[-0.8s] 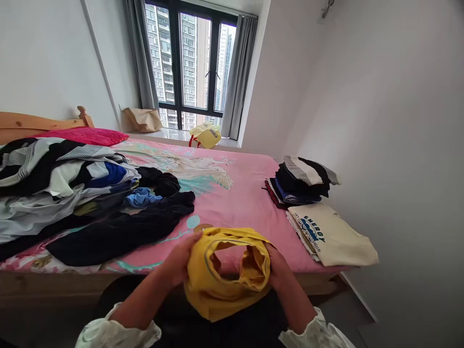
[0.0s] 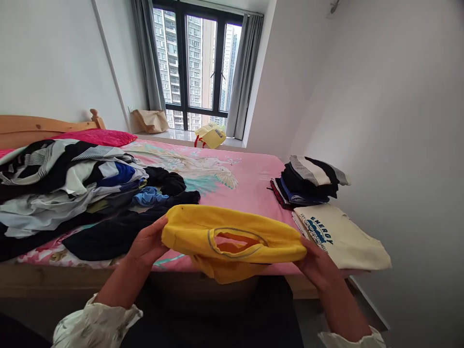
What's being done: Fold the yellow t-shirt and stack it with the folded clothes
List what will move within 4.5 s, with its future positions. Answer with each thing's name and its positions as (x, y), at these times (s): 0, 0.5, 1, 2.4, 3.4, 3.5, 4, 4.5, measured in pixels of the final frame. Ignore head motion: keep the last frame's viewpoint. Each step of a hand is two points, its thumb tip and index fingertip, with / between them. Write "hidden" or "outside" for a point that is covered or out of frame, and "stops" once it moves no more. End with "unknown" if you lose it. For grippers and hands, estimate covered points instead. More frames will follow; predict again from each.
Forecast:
yellow t-shirt: (232, 244) (234, 265) (235, 249) (232, 260) (243, 260) (244, 265) (250, 270) (256, 241)
left hand: (168, 219)/(173, 213) (155, 210)/(156, 204) (197, 261)/(207, 250) (197, 297)/(201, 291) (177, 248)/(178, 247) (178, 244)/(183, 238) (185, 240)/(195, 226) (182, 195)/(186, 185)
right hand: (299, 236)/(293, 231) (323, 227)/(322, 222) (277, 271)/(266, 259) (291, 283)/(291, 277) (326, 238)/(321, 235) (320, 234)/(312, 233) (318, 238)/(305, 235) (341, 202)/(338, 196)

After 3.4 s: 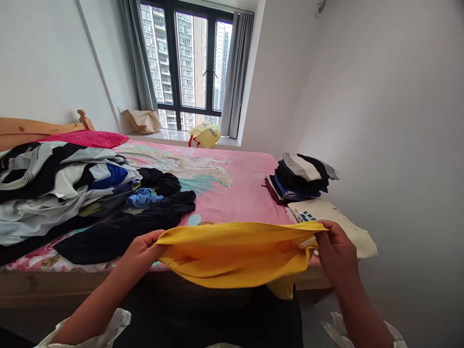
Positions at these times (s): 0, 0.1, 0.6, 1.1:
yellow t-shirt: (238, 253) (239, 258) (245, 262) (249, 234)
left hand: (173, 245)/(174, 244) (174, 241)/(179, 235) (180, 237)/(191, 223) (176, 193)/(180, 183)
right hand: (315, 228)/(312, 226) (310, 225)/(303, 225) (308, 229)/(297, 227) (327, 194)/(325, 188)

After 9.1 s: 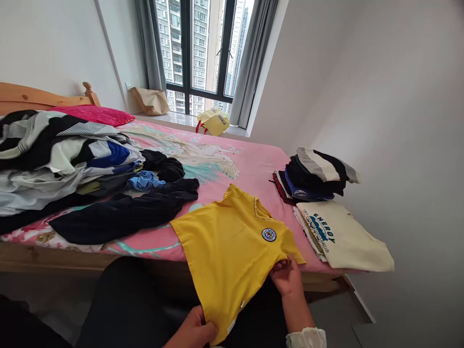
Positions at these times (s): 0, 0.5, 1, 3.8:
yellow t-shirt: (233, 256) (246, 275) (252, 256) (241, 212)
right hand: (287, 255)/(287, 262) (352, 279)/(330, 278) (328, 173)/(314, 174) (292, 243)/(297, 250)

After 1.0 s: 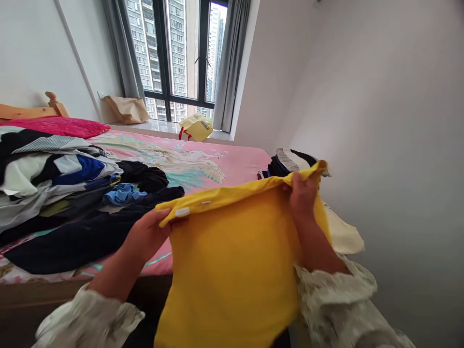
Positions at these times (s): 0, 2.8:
yellow t-shirt: (236, 259) (227, 217)
left hand: (167, 210)/(174, 205) (191, 239)/(186, 239)
right hand: (297, 173)/(288, 174) (278, 241)/(282, 247)

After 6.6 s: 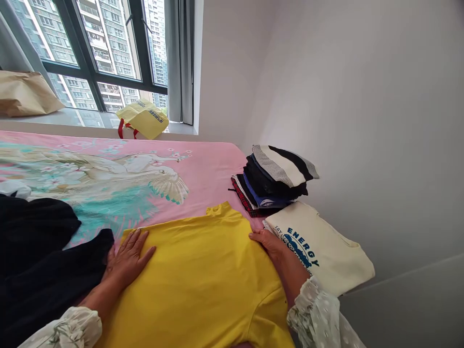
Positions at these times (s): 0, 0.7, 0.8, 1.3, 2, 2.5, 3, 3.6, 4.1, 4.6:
yellow t-shirt: (199, 285) (196, 283) (196, 284) (195, 283) (193, 282) (210, 267) (219, 275) (211, 276) (215, 274) (221, 265)
left hand: (151, 246)/(146, 232) (151, 246)/(146, 232) (151, 247)/(146, 232) (152, 246)/(147, 232) (151, 245)/(145, 231) (264, 246)/(262, 246) (236, 236)/(237, 226) (225, 226)/(226, 225) (239, 210)/(235, 198) (230, 212)/(240, 211)
right hand: (250, 231)/(246, 228) (246, 223)/(243, 226) (248, 223)/(245, 226) (257, 237)/(257, 239) (264, 252)/(264, 258) (263, 256)/(260, 257) (263, 257)/(260, 256) (265, 262)/(268, 251) (281, 274)/(279, 261) (281, 263)/(275, 260)

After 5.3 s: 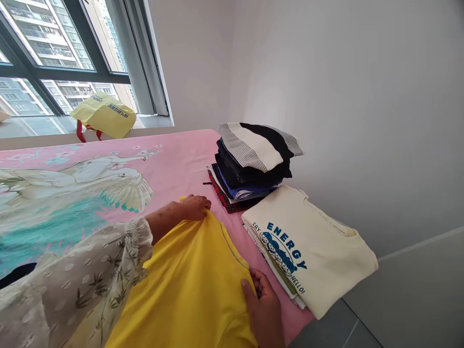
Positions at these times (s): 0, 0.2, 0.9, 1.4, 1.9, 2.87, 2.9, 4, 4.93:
yellow t-shirt: (178, 288) (181, 287) (178, 279) (170, 284) (173, 283) (158, 287) (158, 290) outside outside
left hand: (202, 214)/(209, 212) (205, 210)/(211, 211) (193, 191)/(188, 199) (183, 208)/(178, 211) (195, 211)/(207, 199) (232, 254)/(229, 226) (232, 253)/(229, 225) outside/(228, 297) outside
right hand: (247, 279)/(246, 273) (249, 276)/(246, 280) (248, 275)/(247, 284) (247, 275)/(246, 283) (247, 276)/(246, 280) (251, 274)/(250, 287) (250, 274)/(249, 286) (221, 304)/(214, 284) (217, 296)/(219, 270)

